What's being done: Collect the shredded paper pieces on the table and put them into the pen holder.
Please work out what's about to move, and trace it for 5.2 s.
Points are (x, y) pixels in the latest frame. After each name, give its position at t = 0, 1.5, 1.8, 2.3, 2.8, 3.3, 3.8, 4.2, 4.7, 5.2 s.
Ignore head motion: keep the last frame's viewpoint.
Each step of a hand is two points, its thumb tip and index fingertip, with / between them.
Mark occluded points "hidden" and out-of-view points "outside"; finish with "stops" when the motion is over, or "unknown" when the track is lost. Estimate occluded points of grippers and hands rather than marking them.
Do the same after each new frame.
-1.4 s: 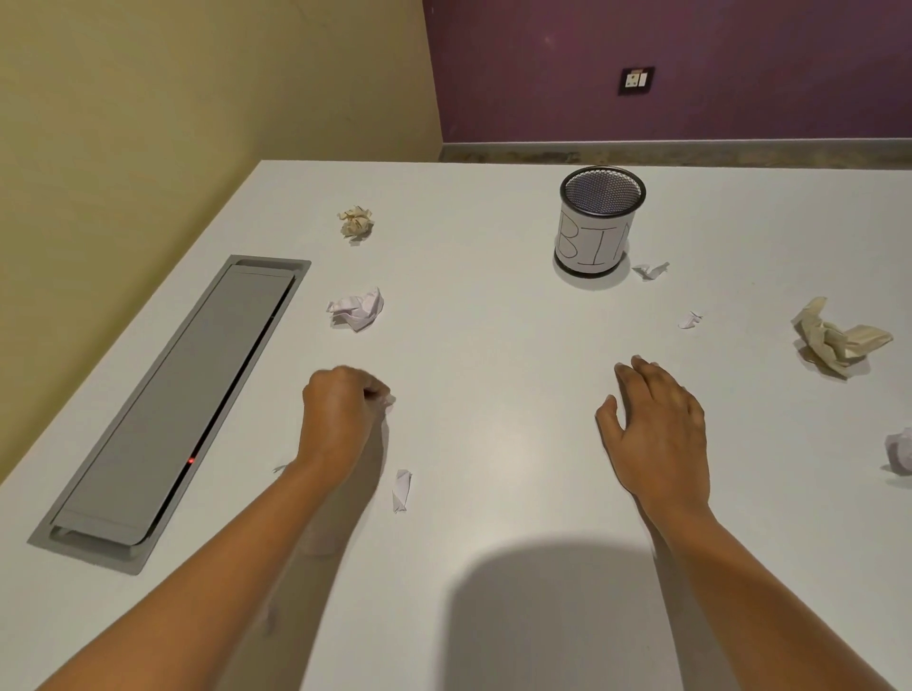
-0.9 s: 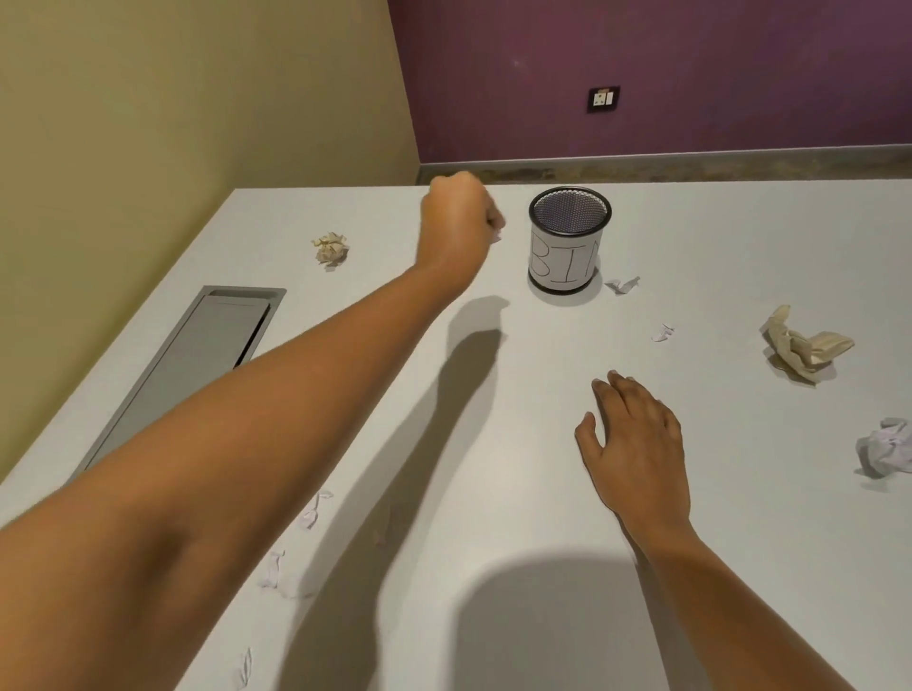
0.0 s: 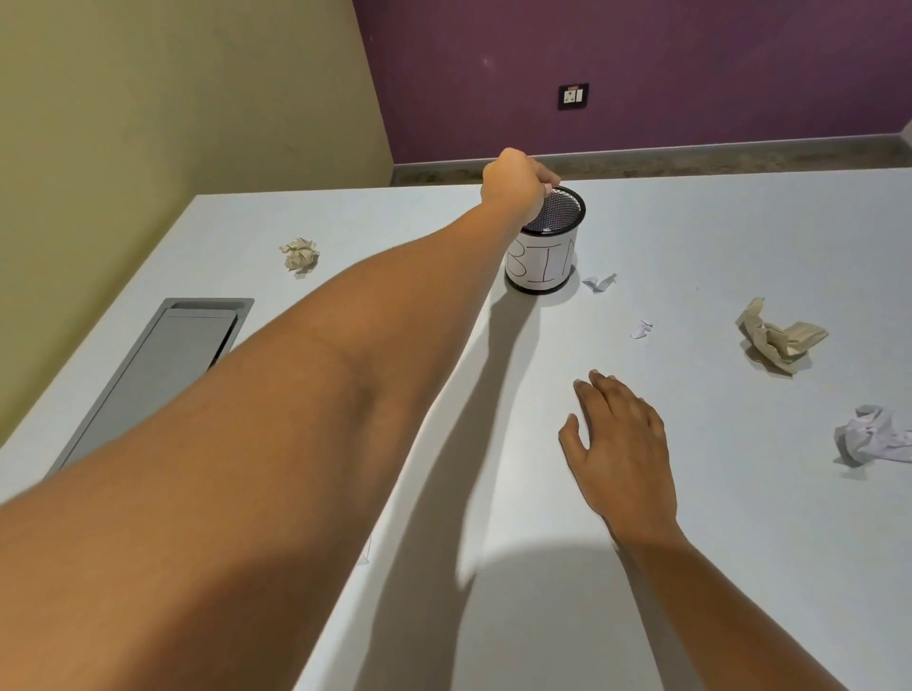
bunch of white paper shreds: (258, 530) (258, 530) (258, 530) (241, 528) (283, 507) (392, 341) (530, 184) (533, 179) hidden hidden
folded white paper strip: (361, 540) (361, 540) (361, 540) (339, 554) (318, 569) (440, 404) (550, 224) (567, 203) hidden hidden
left hand: (544, 185)/(548, 182) (361, 545)/(305, 479) (322, 542)/(315, 503) (278, 546)/(301, 557) (247, 518)/(260, 502) (372, 345)/(374, 331) (519, 173)/(522, 166) (533, 173)/(525, 177) (471, 216)/(473, 219) (230, 474)/(238, 460)
right hand: (577, 421)/(583, 390) (473, 486)/(519, 430) (477, 483)/(518, 431) (313, 582)/(296, 529) (340, 559)/(325, 558) (457, 408)/(445, 402) (566, 221)/(553, 220) (576, 203)/(560, 185) (560, 291)/(546, 282) (406, 528)/(393, 530)

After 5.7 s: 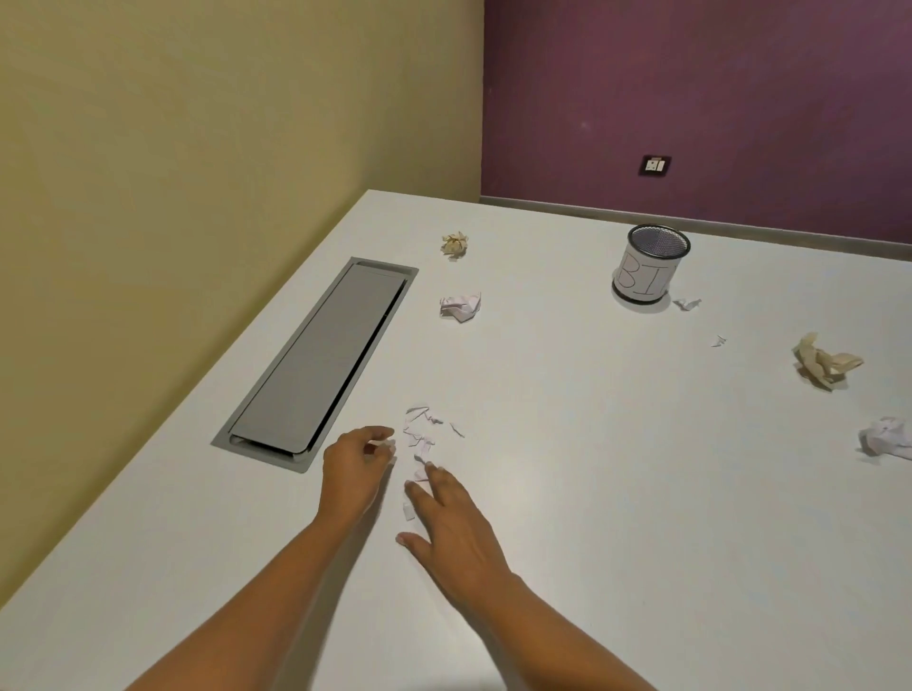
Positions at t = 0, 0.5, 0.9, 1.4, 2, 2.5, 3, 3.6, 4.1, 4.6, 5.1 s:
bunch of white paper shreds: (419, 440) (425, 442) (425, 439) (422, 456) (533, 382) (644, 244) (655, 227) hidden hidden hidden hidden
flat white paper scrap: (420, 473) (420, 507) (452, 494) (501, 476) (565, 394) (644, 267) (644, 249) hidden hidden hidden hidden
left hand: (391, 442)/(388, 430) (440, 449)/(423, 421) (420, 435)/(421, 437) (415, 455)/(418, 455) (517, 381)/(524, 380) (627, 240)/(633, 242) (645, 217)/(639, 214) (627, 233)/(627, 238) (457, 344)/(462, 342) (429, 438)/(424, 406) (410, 419)/(410, 423)
right hand: (401, 524)/(409, 471) (438, 515)/(429, 508) (470, 504)/(458, 508) (519, 483)/(523, 494) (609, 397)/(595, 399) (688, 254)/(675, 261) (688, 230)/(673, 225) (691, 257)/(678, 256) (586, 386)/(577, 378) (461, 440)/(445, 407) (480, 457)/(460, 461)

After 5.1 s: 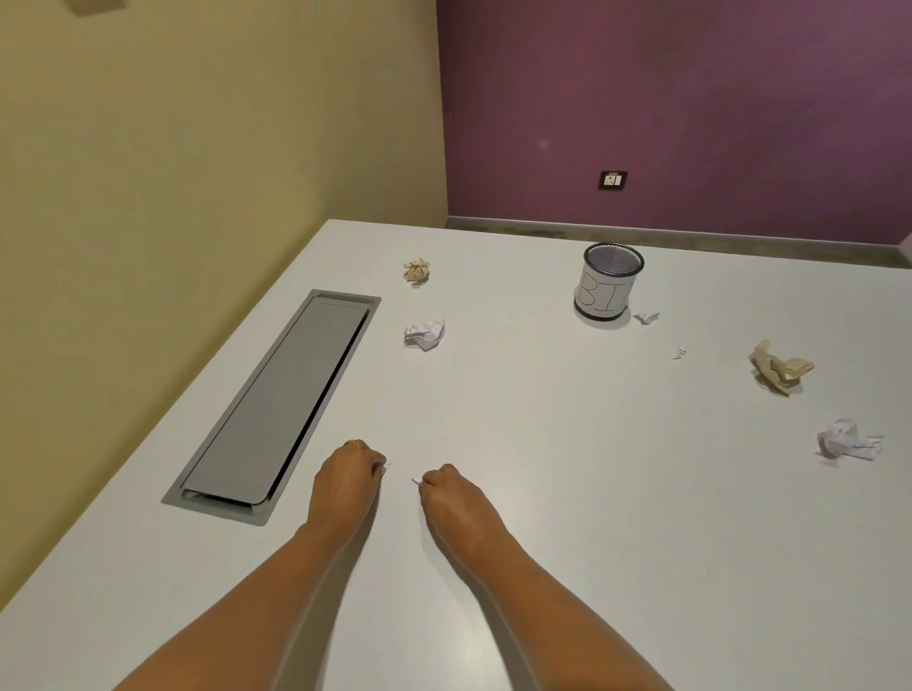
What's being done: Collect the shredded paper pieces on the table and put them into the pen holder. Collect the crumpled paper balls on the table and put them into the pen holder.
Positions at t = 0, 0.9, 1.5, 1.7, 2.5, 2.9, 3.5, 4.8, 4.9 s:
thin white paper shreds: (386, 463) (529, 398) (618, 266) (617, 239) hidden hidden hidden hidden hidden
thin white paper sliver: (418, 480) (618, 410) (657, 288) (626, 252) hidden hidden hidden hidden hidden
twisted white paper scrap: (647, 316) (647, 316) (647, 316) (647, 316) (647, 316) hidden hidden (623, 259) hidden
tiny white paper scrap: (680, 352) (680, 352) (680, 352) (680, 352) (680, 352) hidden hidden (649, 287) hidden
left hand: (375, 457)/(376, 460) (516, 387)/(524, 384) (605, 260)/(609, 260) (607, 232)/(610, 235) (649, 304)/(666, 298) (653, 341)/(659, 322) (626, 344)/(638, 352) (607, 256)/(623, 244) (617, 277)/(632, 262)
right hand: (450, 492)/(430, 498) (635, 413)/(636, 427) (681, 288)/(666, 284) (645, 247)/(634, 245) (670, 332)/(667, 321) (673, 368)/(672, 336) (680, 373)/(655, 373) (665, 293)/(645, 284) (671, 320)/(652, 308)

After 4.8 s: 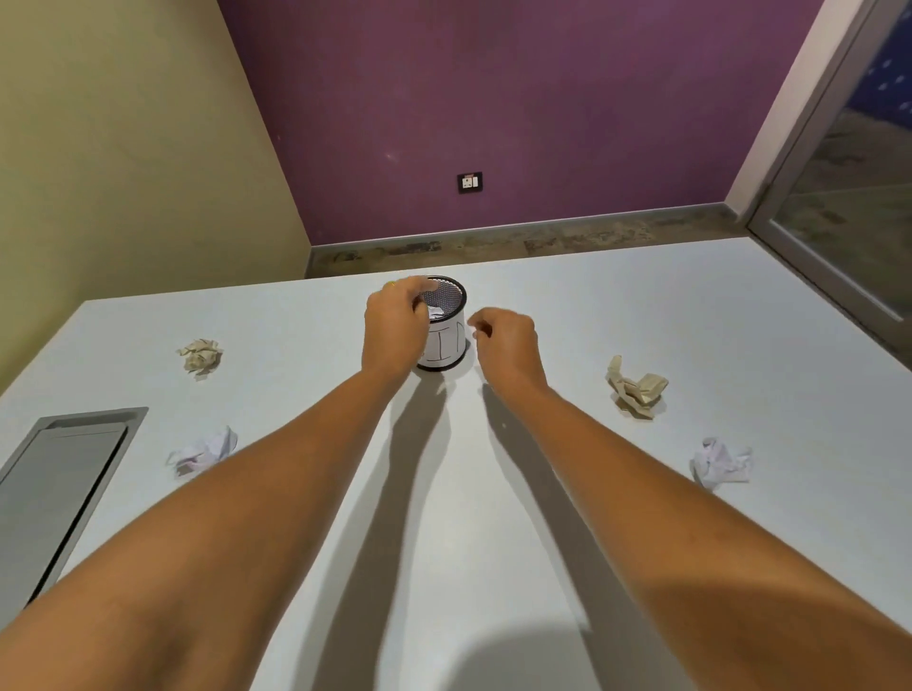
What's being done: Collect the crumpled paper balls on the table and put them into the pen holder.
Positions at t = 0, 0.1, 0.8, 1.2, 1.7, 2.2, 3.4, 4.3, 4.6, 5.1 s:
large beige crumpled paper ball: (636, 392) (636, 392) (636, 392) (636, 392) (636, 392) (636, 392) (636, 392) (636, 392) (643, 384) (538, 339)
white crumpled paper ball: (720, 463) (720, 463) hidden hidden (615, 478) (522, 454) hidden (430, 308) stops
left hand: (408, 304)/(428, 282) (425, 329)/(442, 305) (457, 515)/(444, 478) (457, 517)/(445, 480) (458, 518)/(445, 483) (451, 511)/(440, 483) (382, 453)/(359, 432) stops
right hand: (491, 334)/(469, 325) (506, 365)/(483, 353) (667, 472)/(713, 421) (676, 474)/(683, 449) (624, 474)/(597, 473) (489, 446)/(512, 467) (379, 327)/(410, 269) (583, 388)/(601, 346) (601, 402)/(608, 354) (558, 370)/(538, 364)

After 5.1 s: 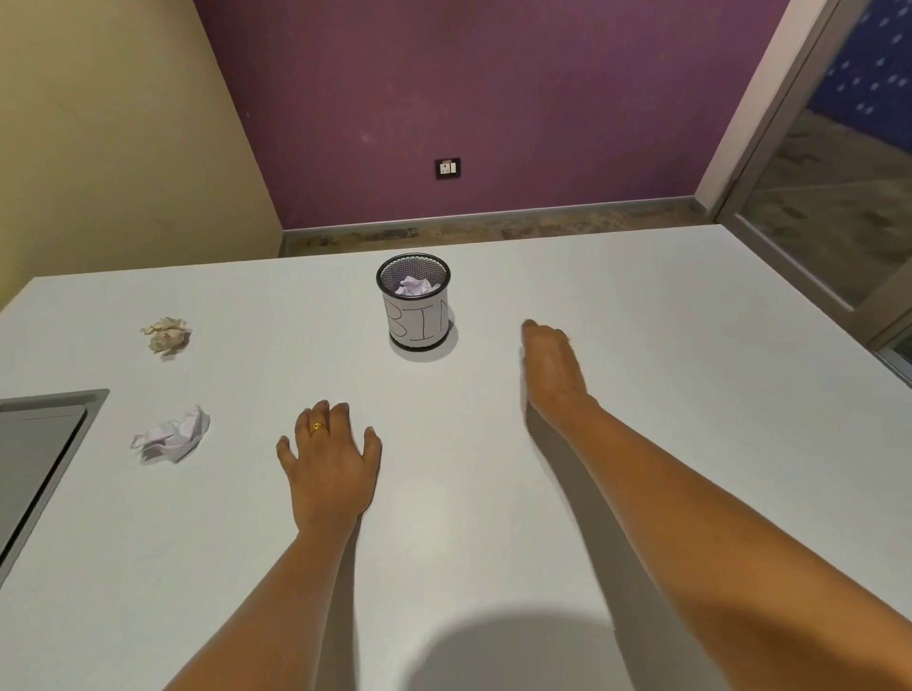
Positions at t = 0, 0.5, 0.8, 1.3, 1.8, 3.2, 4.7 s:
white crumpled paper ball: (171, 437) (171, 437) (171, 437) (171, 437) (171, 437) (171, 437) (417, 272)
large beige crumpled paper ball: (525, 315) (397, 255) (396, 269) (399, 278) (401, 285) hidden hidden
left hand: (364, 435)/(339, 416) (363, 434)/(340, 415) (364, 434)/(339, 415) (364, 432)/(340, 413) (364, 432)/(342, 414) (216, 420)/(196, 390) (412, 279)/(414, 255)
right hand: (542, 349)/(523, 342) (404, 247)/(404, 247) (401, 267)/(401, 255) (409, 281)/(409, 264) (407, 280)/(410, 268) (381, 426)/(392, 392) (383, 427)/(393, 399)

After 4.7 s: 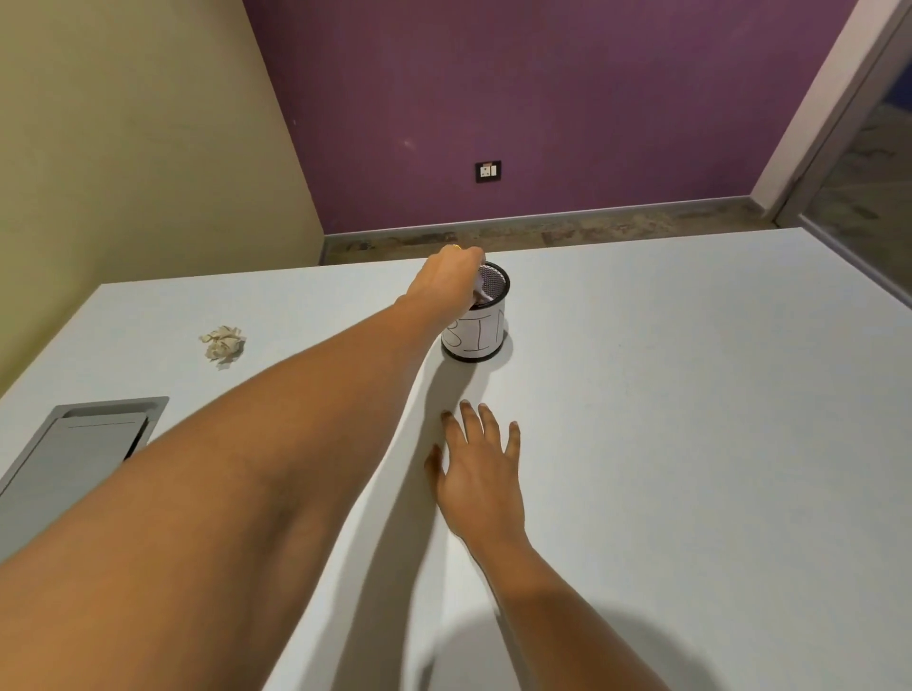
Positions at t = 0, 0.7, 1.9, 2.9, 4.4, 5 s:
small beige crumpled paper ball: (222, 343) (222, 343) hidden (391, 247) (504, 281) (510, 290)
white crumpled paper ball: (480, 282) hidden (464, 297) (464, 297) hidden hidden
left hand: (470, 289)/(472, 263) (482, 268)/(480, 274) (238, 347)/(228, 324) (395, 252)/(404, 236) (479, 274)/(502, 265) (473, 282)/(489, 285)

